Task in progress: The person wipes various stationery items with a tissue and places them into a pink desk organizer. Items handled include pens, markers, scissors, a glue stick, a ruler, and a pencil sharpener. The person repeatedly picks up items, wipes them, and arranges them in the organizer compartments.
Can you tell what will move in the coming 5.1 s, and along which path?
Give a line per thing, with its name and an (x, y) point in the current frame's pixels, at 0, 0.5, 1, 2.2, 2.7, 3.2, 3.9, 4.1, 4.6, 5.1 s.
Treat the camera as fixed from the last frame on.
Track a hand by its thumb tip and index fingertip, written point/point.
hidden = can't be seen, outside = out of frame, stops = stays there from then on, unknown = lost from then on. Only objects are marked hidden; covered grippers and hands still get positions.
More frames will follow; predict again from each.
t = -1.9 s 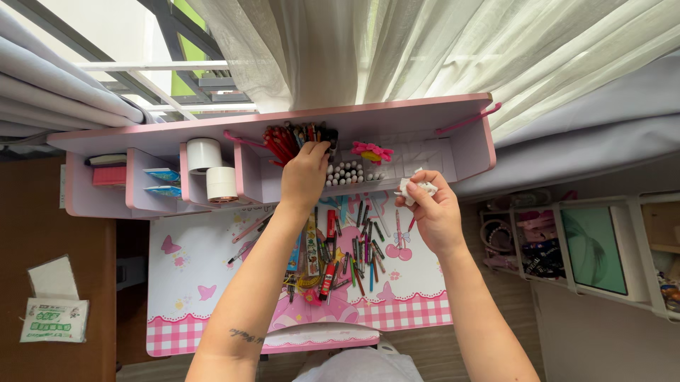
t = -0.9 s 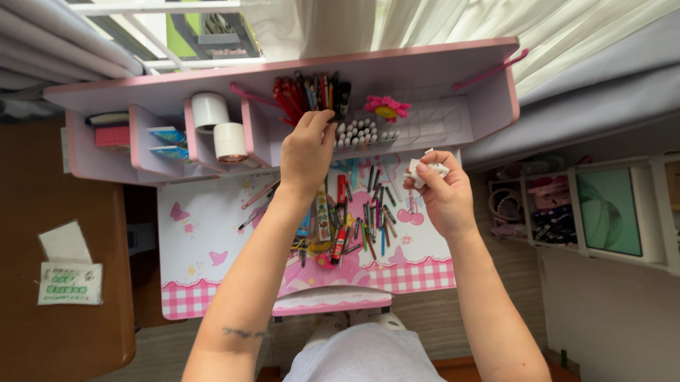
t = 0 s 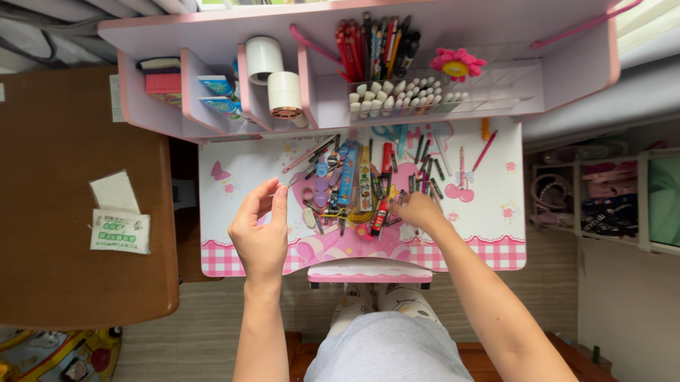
crumpled white tissue: hidden hidden hidden (367, 168) (343, 181) (372, 189) (424, 226) (423, 217) (428, 188) (442, 164)
pink pen with white cap: (306, 155) (306, 155) (306, 155) (290, 175) (324, 191) (368, 243) (405, 215) (393, 194) (315, 127) (395, 135)
left hand: (283, 190)/(275, 179) (277, 198)/(271, 188) (291, 188)/(287, 181) (284, 178)/(279, 176) (307, 183)/(314, 177) (359, 206)/(359, 189) (382, 178)/(392, 172) (355, 144)/(368, 138) (218, 70)/(242, 67) (320, 125)/(335, 118)
right hand: (389, 207)/(404, 206) (376, 213)/(392, 220) (385, 177)/(401, 172) (367, 182)/(365, 170) (357, 178)/(344, 181) (373, 203)/(350, 200) (423, 232)/(401, 231) (426, 228)/(406, 224) (431, 191)/(416, 183) (453, 143)/(436, 131)

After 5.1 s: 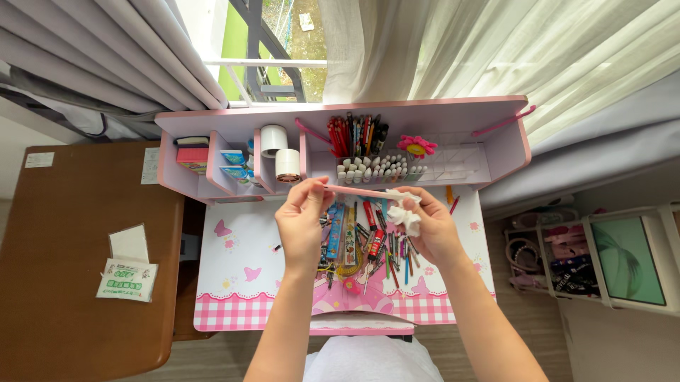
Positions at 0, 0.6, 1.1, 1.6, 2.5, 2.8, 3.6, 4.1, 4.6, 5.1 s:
crumpled white tissue: (404, 214) (411, 140) (392, 143) (395, 140) (367, 222) (372, 224) (336, 228) (342, 219) (352, 214) (384, 189)
pink pen with white cap: (368, 193) (402, 137) (385, 138) stops
clear gel pen: (278, 247) hidden hidden hidden (293, 238) (297, 237) (320, 199) (339, 184) (360, 178) (379, 190)
left hand: (315, 186)/(325, 181) (308, 199)/(309, 190) (299, 202)/(299, 194) (287, 205)/(288, 198) (289, 247)/(283, 241) (292, 243)/(287, 243) (321, 232)/(320, 222) (332, 225)/(332, 227) (337, 220)/(339, 219) (348, 229)/(354, 224)
right hand: (409, 199)/(398, 191) (414, 124)/(414, 121) (392, 132)/(393, 127) (398, 134)/(400, 127) (367, 217)/(366, 213) (373, 219)/(372, 215) (340, 226)/(331, 218) (344, 212)/(332, 204) (351, 211)/(343, 193) (385, 188)/(379, 164)

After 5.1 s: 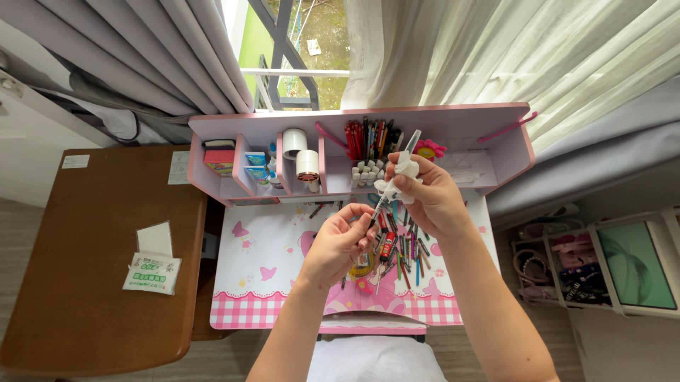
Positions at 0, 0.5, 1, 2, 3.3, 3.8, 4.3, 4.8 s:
crumpled white tissue: (399, 178) (388, 205) (386, 217) (381, 171) (411, 215) (427, 137) (407, 143) (409, 139)
clear gel pen: (396, 175) (393, 174) (383, 178) (373, 188) (390, 209) (411, 136) (398, 136) (398, 135)
left hand: (366, 216)/(371, 213) (366, 205)/(366, 190) (379, 179)/(387, 179) (376, 194)/(380, 187) (387, 216)/(385, 209) (380, 165)/(376, 151) (389, 147)/(389, 144) (389, 146)/(391, 139)
right hand: (401, 177)/(395, 157) (386, 207)/(376, 192) (385, 211)/(372, 206) (392, 155)/(377, 154) (407, 200)/(399, 200) (425, 124)/(426, 119) (404, 132)/(406, 127) (412, 129)/(410, 123)

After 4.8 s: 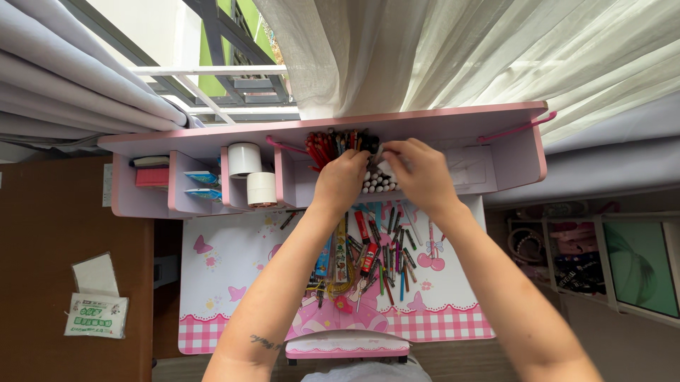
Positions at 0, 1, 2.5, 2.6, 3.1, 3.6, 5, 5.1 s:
crumpled white tissue: (386, 168) (392, 191) (396, 214) (393, 228) (360, 240) (370, 256) (414, 261) (414, 263)
left hand: (364, 164)/(367, 154) (373, 158)/(370, 151) (341, 199)/(340, 195) (321, 212)/(319, 204) (271, 234)/(268, 228) (296, 233)/(288, 216) (351, 216)/(357, 195) (353, 213)/(356, 195)
right hand: (390, 154)/(387, 145) (394, 175)/(394, 169) (394, 224)/(391, 197) (394, 238)/(388, 207) (361, 253)/(358, 227) (373, 263)/(369, 242) (417, 266)/(414, 247) (419, 269)/(415, 249)

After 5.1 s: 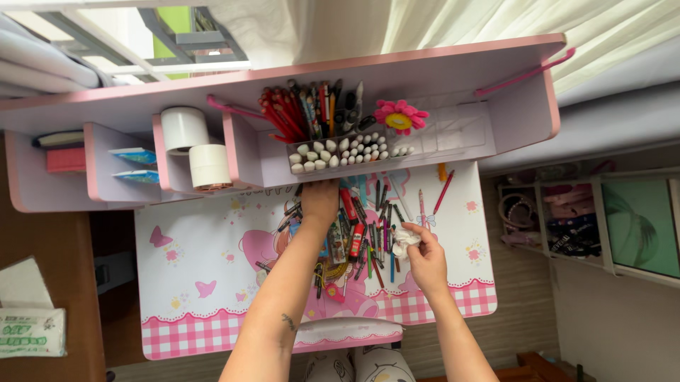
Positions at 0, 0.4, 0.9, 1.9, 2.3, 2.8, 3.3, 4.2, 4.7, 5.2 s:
crumpled white tissue: (404, 241) (403, 241) (379, 254) (393, 281) (471, 220) hidden hidden hidden hidden (509, 139)
blue-handled scissors: (355, 184) (353, 187) (346, 221) (390, 224) (420, 230) (387, 194) (436, 270) (417, 261) (433, 216) (450, 130)
left hand: (332, 190)/(334, 169) (330, 201)/(332, 189) (325, 223)/(323, 219) (363, 253)/(369, 249) (402, 269)/(410, 246) (367, 252)/(379, 224) (445, 325)/(445, 293) (430, 300)/(418, 282) (437, 199)/(424, 182) (388, 129)/(386, 115)
right hand: (409, 247)/(404, 226) (408, 245)/(403, 224) (382, 249)/(378, 230) (397, 256)/(383, 243) (492, 213)/(487, 187) (425, 301)/(391, 287) (467, 313)/(450, 287) (468, 312)/(456, 285) (465, 236)/(457, 217) (475, 132)/(475, 123)

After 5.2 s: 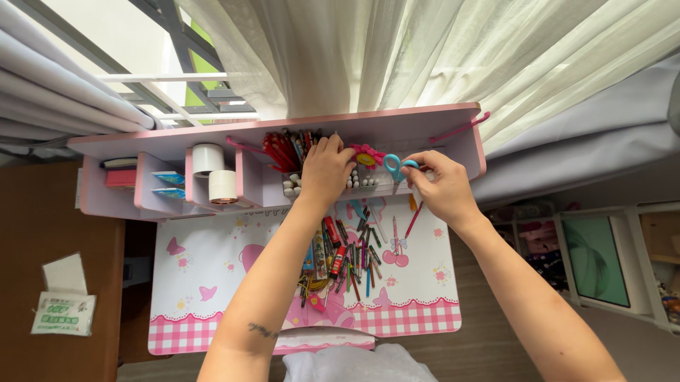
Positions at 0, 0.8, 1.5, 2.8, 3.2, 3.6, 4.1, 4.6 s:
crumpled white tissue: (427, 175) (373, 160) (371, 154) (372, 162) (376, 161) (377, 162) (404, 176) (417, 218)
blue-handled scissors: (397, 168) (351, 139) (347, 133) (348, 143) stops
left hand: (354, 165)/(352, 154) (326, 156)/(325, 151) (322, 153)/(321, 149) (326, 165)/(324, 160) (324, 169)/(322, 163) (325, 172)/(323, 166) (309, 183)/(305, 174) (273, 217)/(268, 207)
right hand: (404, 169)/(405, 163) (360, 141)/(361, 136) (364, 130)/(361, 123) (360, 139)/(364, 133) (366, 139)/(369, 132) (368, 140)/(373, 134) (393, 155)/(392, 149) (422, 220)/(416, 194)

